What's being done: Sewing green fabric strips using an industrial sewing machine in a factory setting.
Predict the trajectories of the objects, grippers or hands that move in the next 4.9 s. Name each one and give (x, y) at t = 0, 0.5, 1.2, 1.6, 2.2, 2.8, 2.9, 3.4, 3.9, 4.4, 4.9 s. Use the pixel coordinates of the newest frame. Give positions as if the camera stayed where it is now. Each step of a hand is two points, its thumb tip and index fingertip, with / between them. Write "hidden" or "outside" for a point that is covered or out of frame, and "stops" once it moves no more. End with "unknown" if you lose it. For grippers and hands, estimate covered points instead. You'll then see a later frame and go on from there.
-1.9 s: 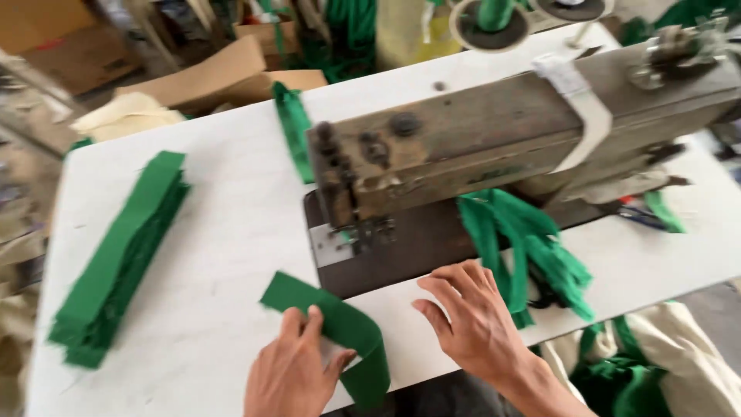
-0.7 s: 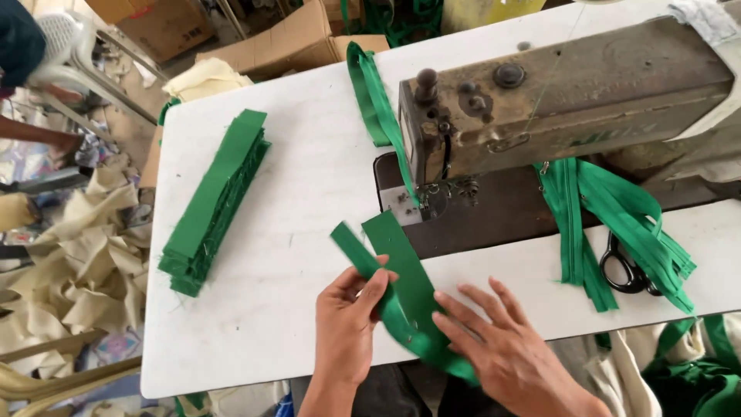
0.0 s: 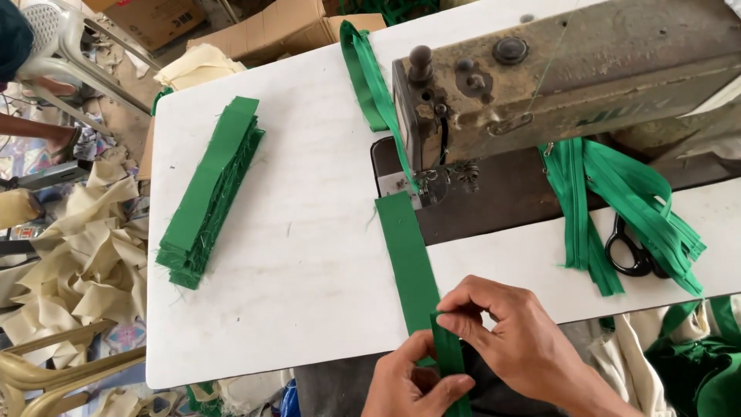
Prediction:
green fabric strip: (412, 276) (412, 276) (437, 287) (445, 288) (429, 282) (432, 297) (427, 292) (425, 287) stops
green zipper: (452, 371) (452, 392) (435, 370) (433, 307) (441, 295) (458, 309) (454, 307) (452, 305) (445, 305) (443, 296) (444, 296)
left hand: (471, 372)/(458, 359) (426, 343)/(435, 354) (435, 289)/(428, 264) (421, 292)/(424, 252) (423, 287)/(430, 263) (441, 291)/(429, 254) (431, 289)/(428, 257) (446, 290)/(424, 249) (442, 291)/(420, 249) stops
right hand: (443, 314)/(442, 320) (445, 383)/(442, 363) (457, 344)/(438, 333) (444, 243)/(432, 237) (444, 310)/(456, 323) (471, 398)/(454, 385) (464, 392)/(473, 399) (464, 390)/(460, 378) (443, 225)/(426, 227) (437, 227)/(421, 228) (435, 228)/(424, 229)

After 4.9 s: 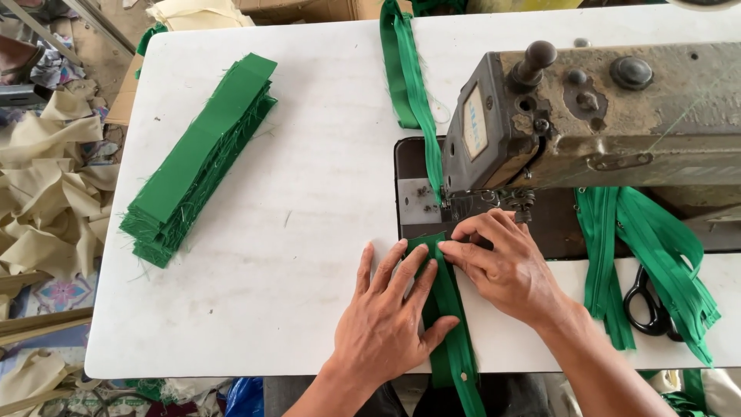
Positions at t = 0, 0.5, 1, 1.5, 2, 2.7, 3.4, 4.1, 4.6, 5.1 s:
right hand: (455, 248)/(442, 248) (444, 251)/(444, 249) (451, 247)/(437, 245) (445, 250)/(431, 242) (440, 245)/(440, 240) (448, 238)/(438, 232) (448, 244)/(446, 235) (448, 243)/(449, 236) (458, 244)/(456, 249) (470, 264)/(466, 260)

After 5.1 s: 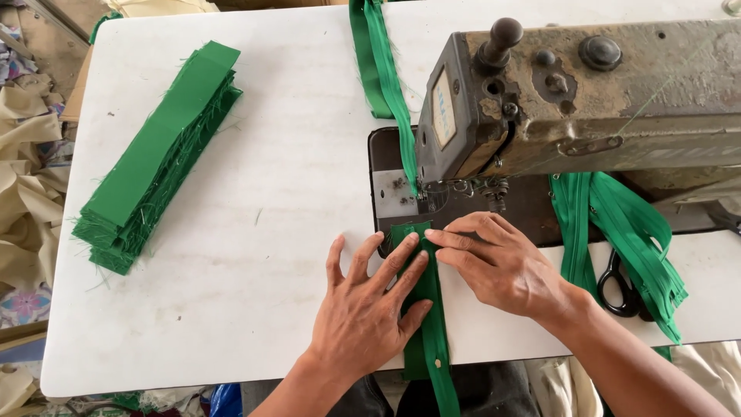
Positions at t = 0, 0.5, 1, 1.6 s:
right hand: (448, 256)/(444, 252) (442, 261)/(441, 254) (443, 260)/(441, 251) (448, 298)/(451, 272)

